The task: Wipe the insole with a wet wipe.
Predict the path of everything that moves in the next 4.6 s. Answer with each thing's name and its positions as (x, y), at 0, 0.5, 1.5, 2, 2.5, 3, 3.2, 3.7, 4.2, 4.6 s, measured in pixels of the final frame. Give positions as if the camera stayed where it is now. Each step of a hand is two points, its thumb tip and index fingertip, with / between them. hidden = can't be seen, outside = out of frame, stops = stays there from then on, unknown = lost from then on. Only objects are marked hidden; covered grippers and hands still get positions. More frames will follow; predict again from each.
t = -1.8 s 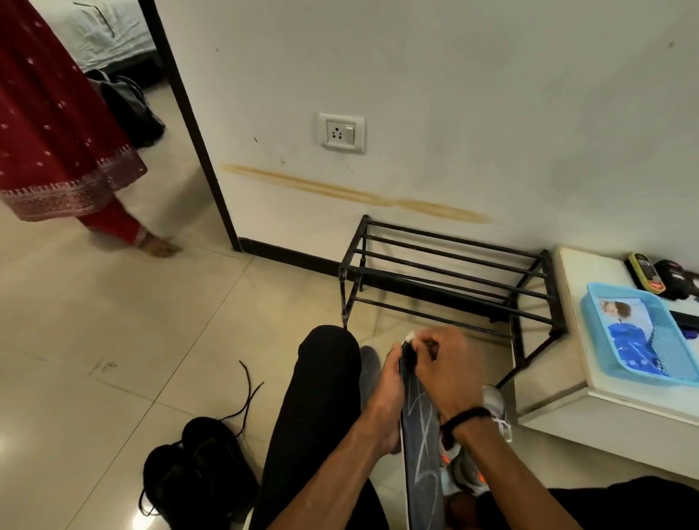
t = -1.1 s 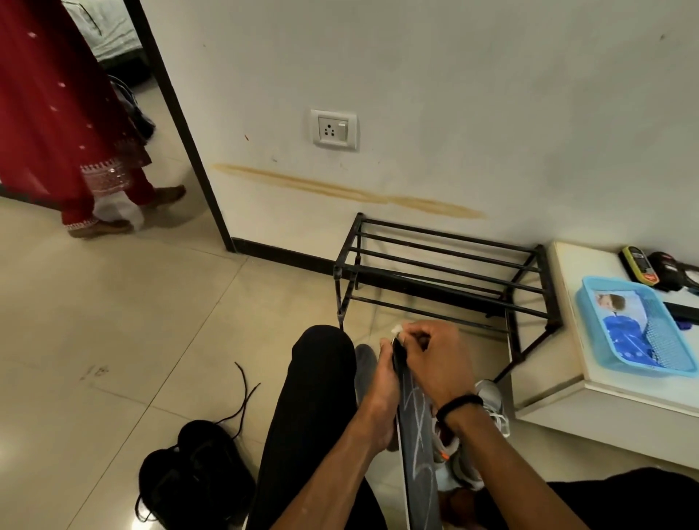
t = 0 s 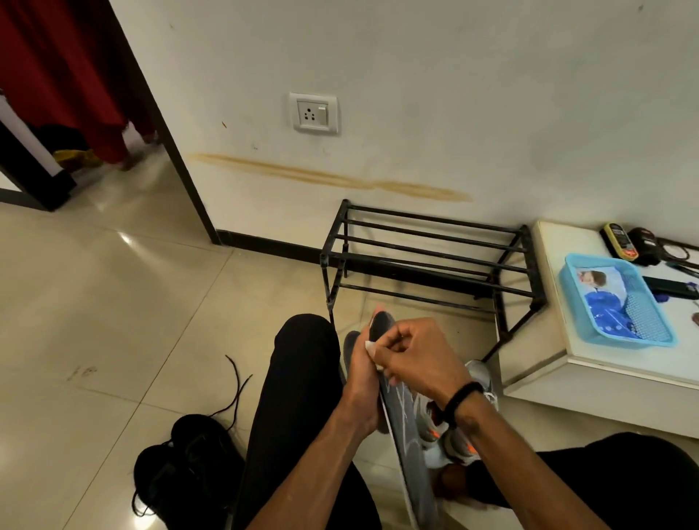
dark gray insole with white edge: (401, 421) (405, 419) (400, 420) (395, 410) (390, 414) (392, 413) (391, 422) (402, 427) (394, 402) (398, 402)
crumpled white wet wipe: (371, 350) (375, 359) (382, 346) (387, 326) (386, 313) (402, 297) (417, 319) (390, 377) (380, 379) (377, 340)
left hand: (377, 319)/(416, 337) (375, 324)/(416, 341) (370, 329)/(412, 343) (368, 326)/(408, 334) (369, 326)/(402, 330) (372, 322)/(408, 343) (374, 327)/(409, 357) (385, 348)/(419, 369) (384, 330)/(416, 345) (382, 341)/(412, 341)
right hand: (370, 347)/(376, 353) (377, 358)/(374, 359) (385, 348)/(386, 354) (389, 326)/(391, 332) (392, 313)/(390, 319) (404, 298)/(405, 301) (425, 326)/(414, 321) (401, 369)/(387, 362) (386, 381)/(372, 375) (383, 337)/(375, 336)

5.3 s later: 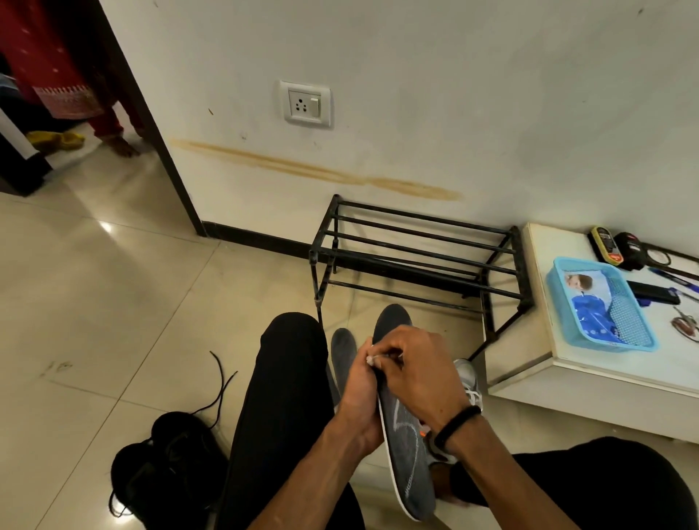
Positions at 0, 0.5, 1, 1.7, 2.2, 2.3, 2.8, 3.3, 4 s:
dark gray insole with white edge: (395, 412) (388, 407) (390, 398) (387, 396) (390, 401) (395, 404) (393, 402) (390, 396) (395, 409)
crumpled white wet wipe: (371, 360) (373, 375) (382, 357) (387, 332) (388, 361) (402, 346) (416, 329) (429, 320) (404, 329)
left hand: (381, 343)/(413, 348) (374, 333)/(414, 352) (365, 333)/(408, 348) (367, 334)/(405, 344) (373, 334)/(416, 353) (376, 335)/(418, 354) (384, 329)/(419, 359) (371, 321)/(411, 343) (371, 332)/(415, 349)
right hand: (374, 356)/(368, 355) (380, 374)/(370, 370) (384, 357)/(386, 337) (388, 333)/(388, 337) (391, 362)/(392, 378) (405, 346)/(407, 364) (417, 325)/(418, 342) (432, 321)/(433, 323) (407, 331)/(402, 332)

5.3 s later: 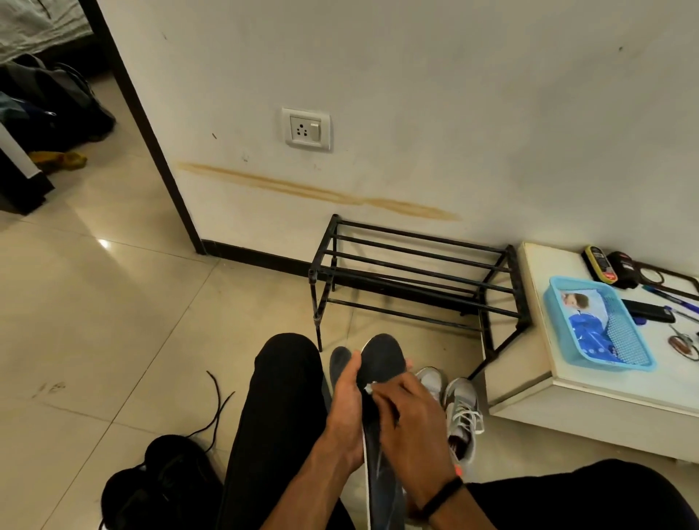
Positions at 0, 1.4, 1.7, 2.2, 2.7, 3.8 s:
dark gray insole with white edge: (377, 428) (389, 409) (384, 404) (389, 402) (383, 389) (384, 381)
crumpled white wet wipe: (370, 388) (413, 374) (388, 396) (394, 380) (373, 382) (362, 380)
left hand: (359, 357)/(404, 370) (373, 359)/(414, 378) (377, 344)/(413, 362) (374, 363)/(416, 378) (369, 354)/(406, 364) (367, 361)/(400, 361)
right hand: (376, 399)/(369, 390) (420, 380)/(418, 370) (401, 390)/(393, 389) (388, 383)/(391, 373) (379, 387)/(370, 383) (364, 376)/(357, 378)

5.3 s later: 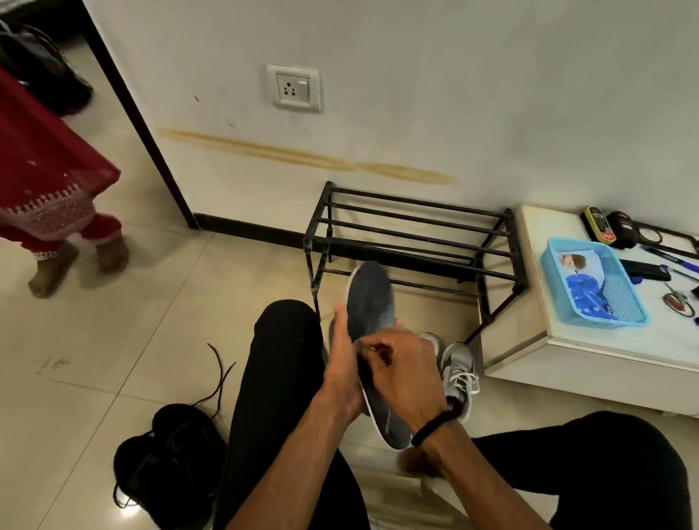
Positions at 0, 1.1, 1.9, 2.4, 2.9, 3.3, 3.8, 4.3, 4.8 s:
dark gray insole with white edge: (374, 350) (374, 359) (381, 364) (393, 370) (391, 375) (386, 380) (389, 379) (393, 376) (375, 330)
crumpled white wet wipe: (359, 348) (377, 327) (395, 333) (410, 316) (400, 345) (379, 330) (385, 323) (389, 346) (393, 353)
left hand: (344, 307)/(387, 319) (350, 317)/(389, 329) (361, 310)/(402, 338) (374, 313)/(419, 338) (370, 320)/(410, 337) (362, 319)/(406, 331) (367, 315)/(420, 334) (373, 316)/(415, 339) (366, 305)/(415, 328)
right hand: (364, 351)/(355, 347) (380, 327)/(376, 333) (403, 335)/(400, 350) (415, 310)/(413, 323) (403, 343)/(400, 357) (382, 332)/(377, 331) (393, 318)/(382, 319) (391, 344)/(384, 338) (398, 356)/(397, 344)

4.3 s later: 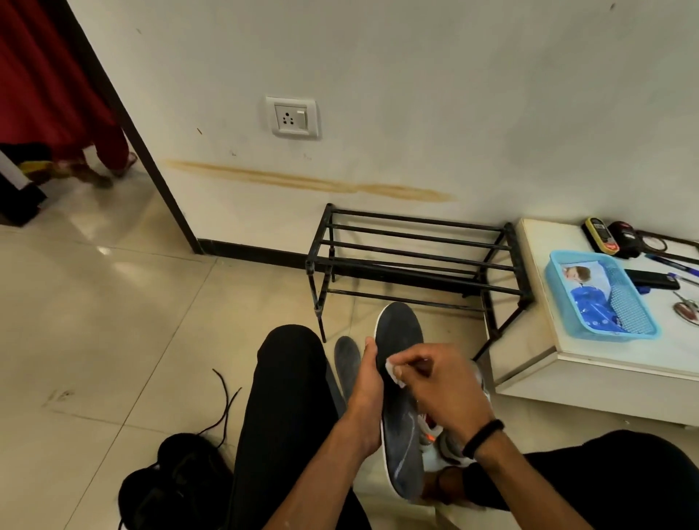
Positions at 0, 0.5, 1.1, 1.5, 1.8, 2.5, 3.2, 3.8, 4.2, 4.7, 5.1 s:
dark gray insole with white edge: (400, 401) (379, 354) (376, 345) (382, 346) (379, 347) (377, 341) (353, 336) (348, 338) (352, 341) (339, 328) (329, 324)
crumpled white wet wipe: (393, 370) (398, 378) (385, 374) (380, 382) (369, 371) (355, 371) (353, 411) (372, 387) (393, 392) (369, 391) (367, 400)
left hand: (377, 339)/(420, 361) (369, 329)/(419, 350) (355, 331)/(412, 348) (363, 332)/(416, 351) (363, 333)/(413, 344) (362, 339)/(398, 342) (330, 326)/(374, 324) (326, 329)/(378, 330) (322, 332)/(372, 324) (321, 318)/(362, 314) (313, 321)/(360, 320)
right hand: (396, 368)/(389, 362) (404, 381)/(402, 368) (388, 378)/(378, 376) (390, 389)/(377, 391) (380, 372)/(364, 369) (366, 377)/(356, 386) (361, 411)/(347, 415) (377, 390)/(367, 393) (388, 403)/(377, 405) (371, 396)/(366, 385) (368, 392)/(364, 392)

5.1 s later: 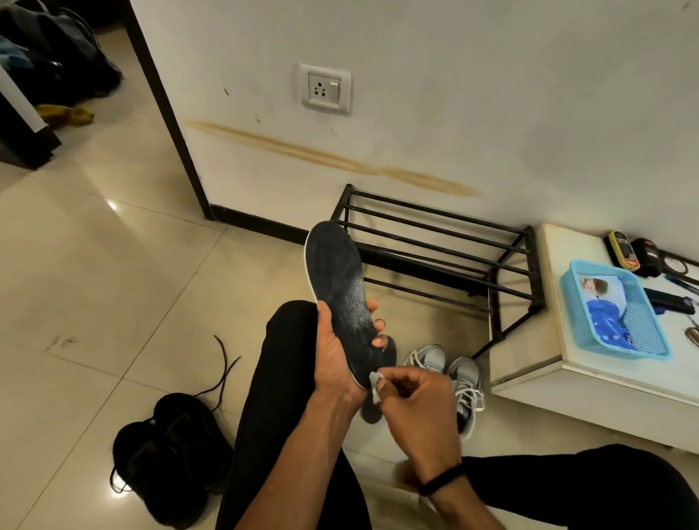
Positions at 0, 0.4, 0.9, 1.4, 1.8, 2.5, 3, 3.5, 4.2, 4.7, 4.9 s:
dark gray insole with white edge: (345, 304) (347, 312) (365, 320) (375, 319) (374, 325) (384, 333) (376, 336) (372, 342) (377, 351) (387, 350) (385, 359)
crumpled white wet wipe: (376, 384) (373, 366) (374, 377) (383, 350) (373, 352) (393, 321) (380, 329) (390, 322) (386, 365) (400, 349) (387, 374)
left hand: (329, 299)/(378, 304) (334, 306)/(384, 316) (348, 311)/(399, 319) (358, 321)/(408, 326) (357, 322)/(397, 325) (365, 330)/(394, 332) (358, 329)/(385, 332) (358, 317)/(382, 320) (354, 317)/(395, 327) (364, 327)/(409, 336) (364, 325)/(409, 337)
right hand: (378, 376)/(374, 375) (376, 369)/(371, 364) (385, 382)/(373, 382) (390, 357)/(378, 347) (383, 363)/(370, 355) (398, 323)/(389, 328) (389, 328)/(378, 330) (390, 320)/(389, 319) (390, 358)/(384, 363) (408, 350)/(399, 362) (392, 375)/(383, 375)

